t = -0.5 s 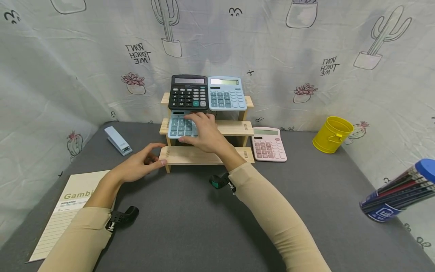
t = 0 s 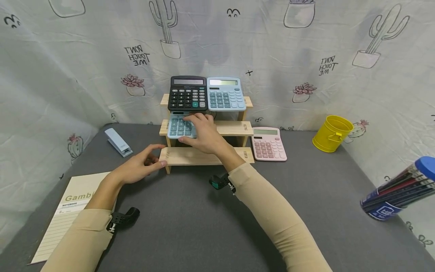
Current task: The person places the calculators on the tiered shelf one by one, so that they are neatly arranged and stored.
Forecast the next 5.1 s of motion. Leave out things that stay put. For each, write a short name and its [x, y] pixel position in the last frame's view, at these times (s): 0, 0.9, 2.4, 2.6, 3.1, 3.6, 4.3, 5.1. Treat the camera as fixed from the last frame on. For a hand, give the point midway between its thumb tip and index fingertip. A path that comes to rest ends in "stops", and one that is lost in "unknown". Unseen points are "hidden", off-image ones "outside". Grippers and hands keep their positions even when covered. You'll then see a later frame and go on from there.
right hand: [178, 128] [187, 132] [228, 144] [237, 146] [251, 141] [259, 138] [258, 139] [255, 144]

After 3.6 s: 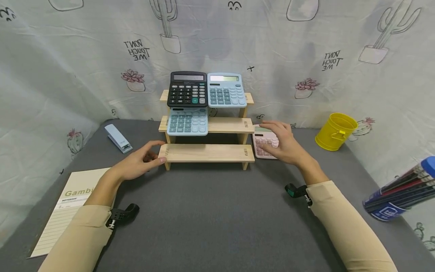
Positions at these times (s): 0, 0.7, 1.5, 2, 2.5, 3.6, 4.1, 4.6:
pink calculator: [269, 141] [269, 141] [269, 141] [269, 140] [276, 133] [255, 134] [240, 133] [235, 129]
right hand: [260, 136] [259, 137] [256, 141] [258, 140] [265, 135] [248, 140] [233, 139] [225, 138]

